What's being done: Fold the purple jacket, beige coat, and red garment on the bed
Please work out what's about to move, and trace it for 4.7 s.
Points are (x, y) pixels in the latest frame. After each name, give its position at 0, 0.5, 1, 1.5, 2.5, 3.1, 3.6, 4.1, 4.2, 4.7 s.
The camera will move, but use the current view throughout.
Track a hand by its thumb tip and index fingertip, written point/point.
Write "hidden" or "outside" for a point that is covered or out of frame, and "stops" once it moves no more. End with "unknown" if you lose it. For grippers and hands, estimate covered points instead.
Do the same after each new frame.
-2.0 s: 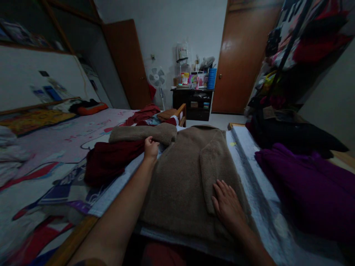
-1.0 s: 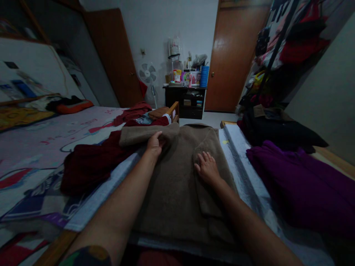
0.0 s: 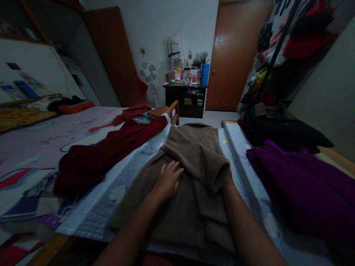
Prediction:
beige fleece coat: (189, 181) (185, 182) (190, 184) (202, 181) (205, 175) (205, 175) (204, 172) (205, 174) (205, 174) (203, 176)
left hand: (175, 181)/(183, 170) (147, 181)/(145, 168) (155, 185)/(157, 170) (178, 192)/(177, 169) (180, 192)/(178, 178) (181, 193)/(181, 181) (190, 197)/(190, 180) (194, 190)/(197, 175) (196, 193)/(201, 178) (205, 216)/(213, 207)
right hand: (223, 153)/(209, 154) (225, 160)/(226, 157) (222, 162)/(222, 156) (256, 141)/(258, 136) (226, 185)/(227, 181) (208, 202)/(209, 179) (200, 208)/(193, 179) (230, 190)/(224, 177) (229, 187)/(223, 176) (220, 197)/(216, 193)

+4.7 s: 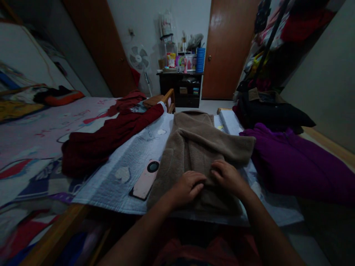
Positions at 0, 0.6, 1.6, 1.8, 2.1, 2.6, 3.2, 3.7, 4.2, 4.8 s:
left hand: (201, 185)/(207, 178) (162, 165)/(167, 158) (175, 163)/(181, 161) (178, 157)/(181, 151) (184, 162)/(184, 153) (192, 180)/(193, 165) (193, 181)/(194, 165) (195, 189)/(195, 169) (194, 195)/(193, 174) (181, 182)/(189, 174)
right hand: (214, 171)/(211, 169) (182, 164)/(180, 156) (191, 166)/(187, 159) (192, 162)/(188, 157) (194, 165)/(192, 154) (206, 185)/(197, 174) (209, 173)/(204, 170) (205, 181)/(204, 183) (201, 186)/(197, 172) (205, 174)/(198, 171)

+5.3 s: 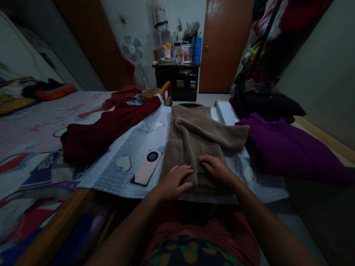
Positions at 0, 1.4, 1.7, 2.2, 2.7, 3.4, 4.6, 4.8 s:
left hand: (190, 183)/(194, 172) (179, 167)/(179, 154) (184, 155)/(184, 146) (178, 134)/(178, 127) (174, 121)/(177, 116) (186, 124)/(184, 121) (184, 115)/(181, 110) (184, 114)/(182, 110)
right hand: (202, 164)/(196, 162) (192, 174)/(186, 165) (194, 170)/(188, 162) (214, 124)/(215, 121) (214, 119)/(216, 119) (194, 113)/(194, 109) (192, 120)/(195, 117) (192, 120)/(195, 117)

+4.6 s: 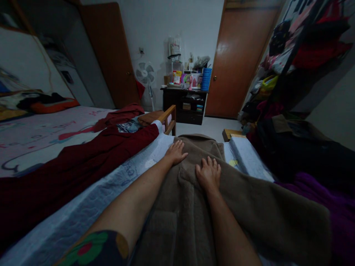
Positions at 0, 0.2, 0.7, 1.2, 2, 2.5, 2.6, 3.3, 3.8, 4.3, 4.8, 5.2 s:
beige fleece coat: (197, 196) (197, 195) (198, 198) (201, 200) (200, 198) (200, 198) (200, 198) (199, 198) (200, 199) (201, 200) stops
left hand: (187, 153)/(184, 144) (188, 152)/(185, 144) (186, 154)/(183, 146) (185, 155)/(184, 148) (185, 160)/(187, 153) (183, 158)/(187, 153) (181, 156)/(185, 152) (187, 158)/(188, 156) (189, 156)/(187, 162) (186, 176)/(185, 165) (185, 177)/(188, 171) (186, 177)/(191, 169)
right hand: (198, 166)/(203, 160) (198, 166)/(202, 160) (199, 165)/(202, 160) (197, 186)/(196, 167) (206, 162)/(206, 161) (201, 168)/(196, 167) (198, 166)/(196, 163) (199, 162)/(195, 152) (212, 160)/(208, 157) (212, 157)/(211, 155) (213, 158)/(211, 158) (218, 159)/(213, 162)

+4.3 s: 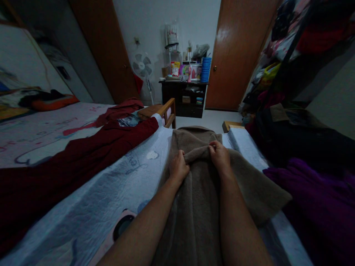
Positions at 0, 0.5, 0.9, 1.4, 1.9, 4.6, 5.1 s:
right hand: (210, 146)/(209, 145) (211, 148)/(209, 148) (216, 149)/(211, 151) (216, 151)/(220, 151) (222, 136)/(220, 137) unknown

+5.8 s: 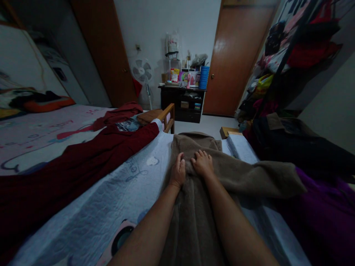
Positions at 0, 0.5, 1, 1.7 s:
left hand: (182, 160)/(183, 153) (188, 151)/(187, 144) (191, 147)/(186, 141) (190, 149)/(186, 142)

